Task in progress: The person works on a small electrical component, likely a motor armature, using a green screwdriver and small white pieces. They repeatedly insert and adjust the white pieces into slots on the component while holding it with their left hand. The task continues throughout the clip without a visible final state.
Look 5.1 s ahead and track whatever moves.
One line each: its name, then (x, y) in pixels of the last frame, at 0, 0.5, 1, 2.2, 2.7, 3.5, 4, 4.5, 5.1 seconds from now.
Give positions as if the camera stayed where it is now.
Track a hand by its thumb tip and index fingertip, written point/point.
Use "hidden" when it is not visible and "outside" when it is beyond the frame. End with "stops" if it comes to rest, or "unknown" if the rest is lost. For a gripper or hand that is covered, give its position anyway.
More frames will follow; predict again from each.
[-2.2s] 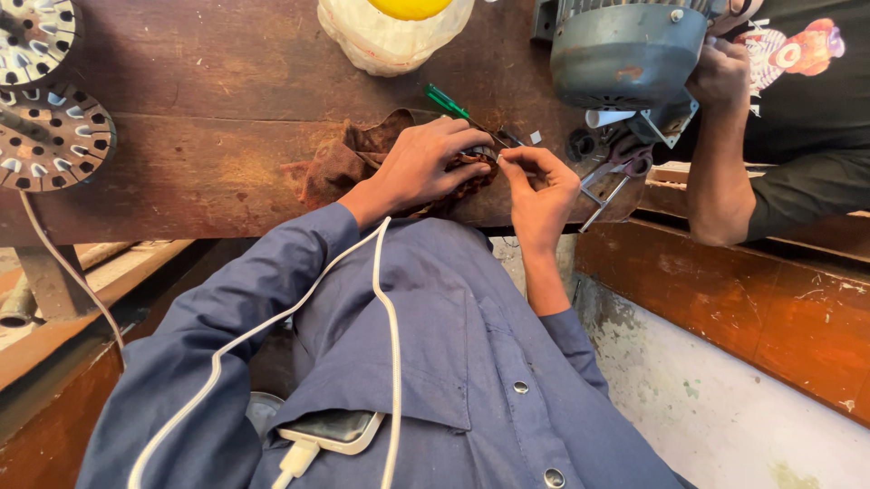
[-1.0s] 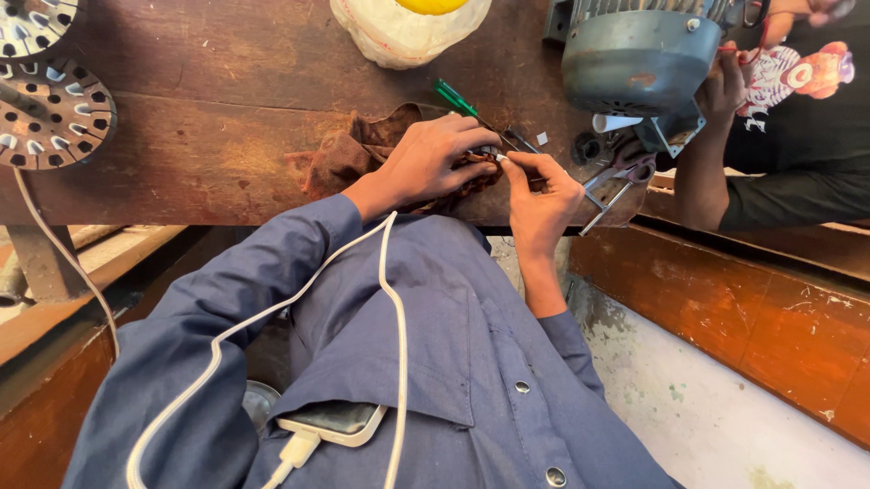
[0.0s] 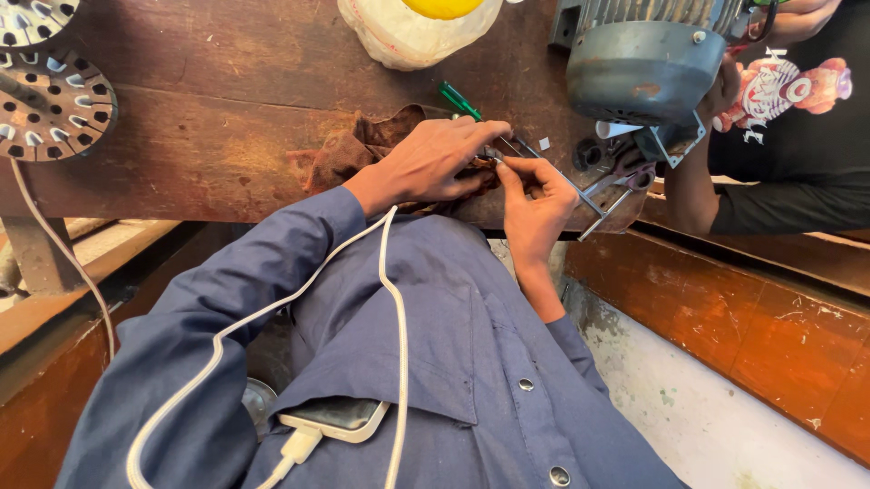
copper-wound motor armature: (474, 166) (472, 167) (464, 171) (465, 165) (465, 165) (454, 160) (460, 159) stops
small white insulation piece: (498, 160) (493, 159) (489, 160) (488, 153) (486, 158) stops
left hand: (479, 181)/(504, 125) (472, 172)/(485, 151) (457, 175)/(481, 158) (476, 172)/(481, 145) (474, 174)/(482, 151) (469, 166)/(474, 125) (479, 167)/(489, 124) (480, 168)/(490, 116) (471, 164)/(478, 133)
right hand: (501, 163)/(506, 159) (500, 164)/(504, 159) (497, 169)/(496, 161) (499, 170)/(496, 164) (497, 168)/(497, 160) (484, 164)/(487, 157) (489, 167)/(487, 161) (486, 166)/(491, 154) (480, 166)/(491, 155)

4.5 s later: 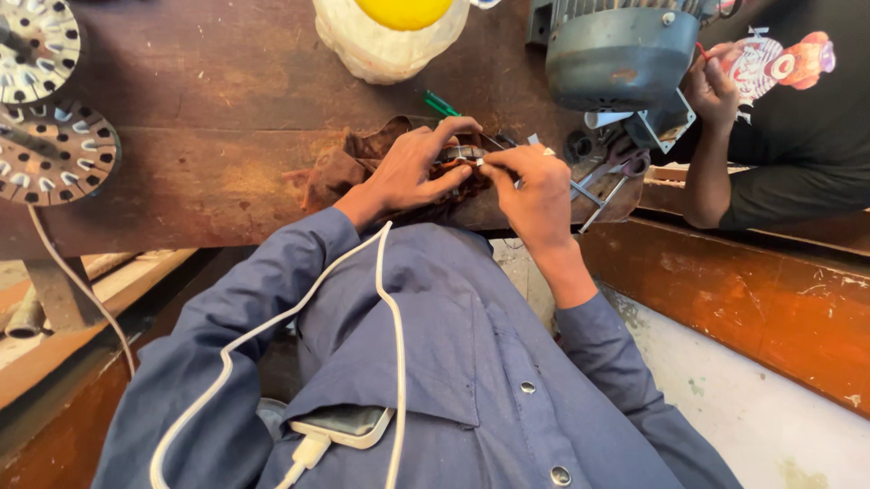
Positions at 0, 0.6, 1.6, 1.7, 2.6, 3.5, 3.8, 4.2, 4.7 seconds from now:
copper-wound motor armature: (458, 163) (458, 162) (456, 161) (456, 162) (459, 163) (454, 166) (453, 174) (446, 173) (446, 178)
left hand: (477, 171)/(481, 120) (467, 168)/(472, 138) (470, 170)/(474, 135) (469, 171)/(476, 134) (475, 168)/(480, 139) (465, 166)/(467, 143) (464, 156)/(458, 142) (443, 156)/(442, 140) (449, 149)/(447, 145)
right hand: (483, 169)/(487, 157) (477, 169)/(487, 158) (471, 164)/(478, 145) (472, 164)/(480, 147) (474, 147)/(478, 133) (466, 172)/(476, 131) (505, 182)/(526, 145) (509, 198)/(529, 171) (492, 183)/(507, 159)

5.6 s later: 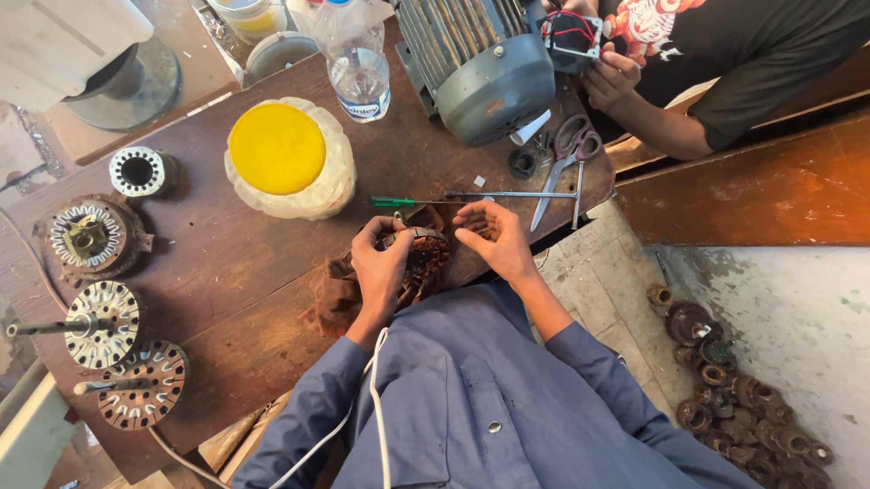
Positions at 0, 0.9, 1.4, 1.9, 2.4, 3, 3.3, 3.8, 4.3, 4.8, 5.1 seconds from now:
copper-wound motor armature: (417, 253) (411, 247) (406, 255) (409, 263) (392, 260) (417, 260) (406, 274) (425, 247) (416, 245) (429, 253) (429, 250)
small white insulation piece: (487, 222) (487, 222) (487, 222) (487, 222) (487, 222) (487, 222) (491, 224) (487, 240) (504, 228) (476, 226) (460, 232)
left hand: (406, 232)/(401, 233) (416, 237)/(414, 219) (406, 245)/(404, 223) (385, 246)/(386, 232) (369, 245)/(371, 230) (401, 244)/(400, 225) (359, 260)/(371, 255) (438, 249)/(425, 204) (413, 216)/(417, 202) (429, 242)/(424, 220) (449, 247)/(432, 216)
right hand: (450, 226)/(452, 205) (420, 233)/(417, 216) (414, 234)/(419, 226) (428, 243)/(431, 222) (465, 256)/(470, 250) (499, 226)/(506, 212) (491, 220)/(497, 210) (484, 228)/(483, 225) (498, 207)/(501, 206) (468, 213)/(473, 204) (459, 230)/(460, 215)

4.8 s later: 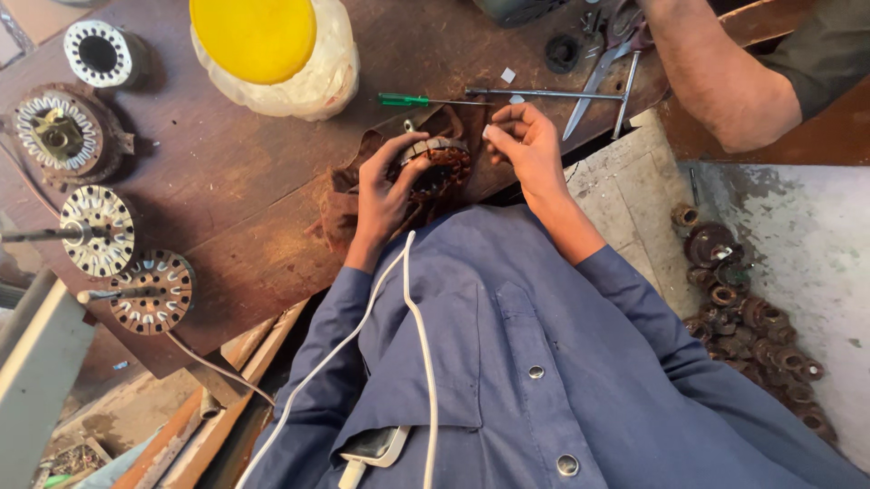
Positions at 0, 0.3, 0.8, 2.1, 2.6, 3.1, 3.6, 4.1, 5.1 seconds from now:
small white insulation piece: (488, 133) (470, 140) (454, 141) (459, 143) (457, 146) (455, 149) (457, 149) (449, 162) (457, 140)
left hand: (433, 150)/(429, 124) (456, 157)/(438, 120) (464, 148)/(442, 131) (429, 155)/(418, 141) (432, 149)/(418, 130) (428, 155)/(418, 129) (426, 144)/(415, 127) (452, 166)/(444, 125) (449, 164)/(434, 131)
right hand: (480, 117)/(486, 106) (467, 137)/(469, 119) (460, 139)/(457, 133) (466, 143)/(467, 137) (466, 146)/(466, 140) (462, 149)/(465, 141) (464, 148)/(466, 142) (454, 158)/(456, 154) (460, 136)/(466, 132)

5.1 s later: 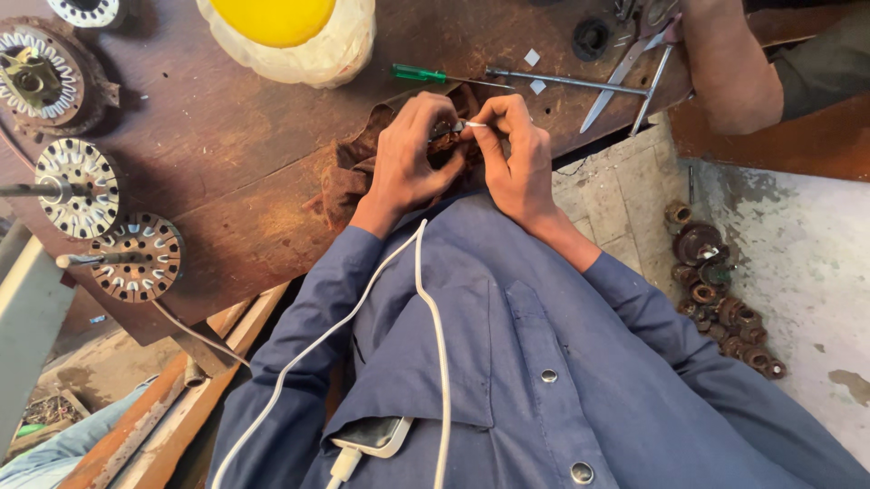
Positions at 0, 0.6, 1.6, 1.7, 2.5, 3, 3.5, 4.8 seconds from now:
left hand: (461, 149)/(451, 114) (468, 147)/(456, 109) (441, 163)/(439, 134) (441, 176)/(437, 136) (457, 204)/(438, 135) (445, 195)/(435, 131) (437, 196)/(441, 145) (430, 156)/(443, 140)

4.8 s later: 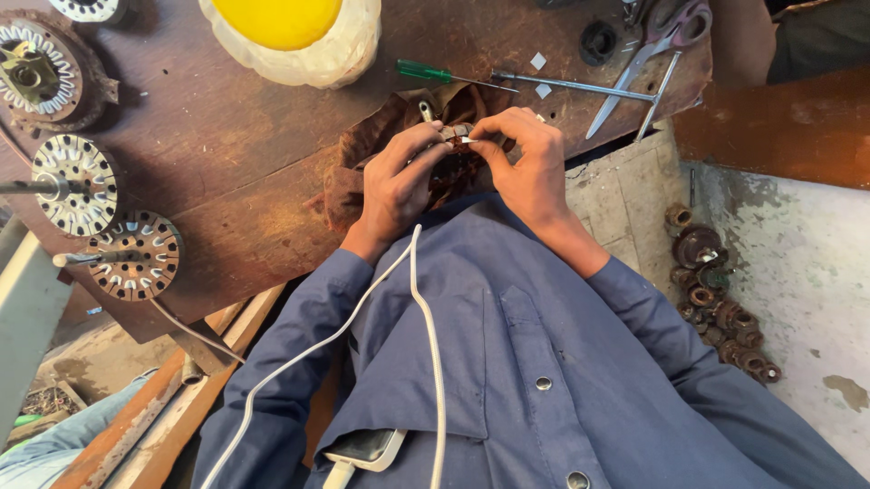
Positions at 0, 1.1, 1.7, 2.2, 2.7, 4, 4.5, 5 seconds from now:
right hand: (475, 142)/(481, 134) (463, 140)/(463, 132) (472, 147)/(463, 139) (470, 144)/(463, 137) (474, 151)/(461, 141) (471, 142)/(475, 124) (458, 143)/(464, 132) (454, 151)/(463, 137)

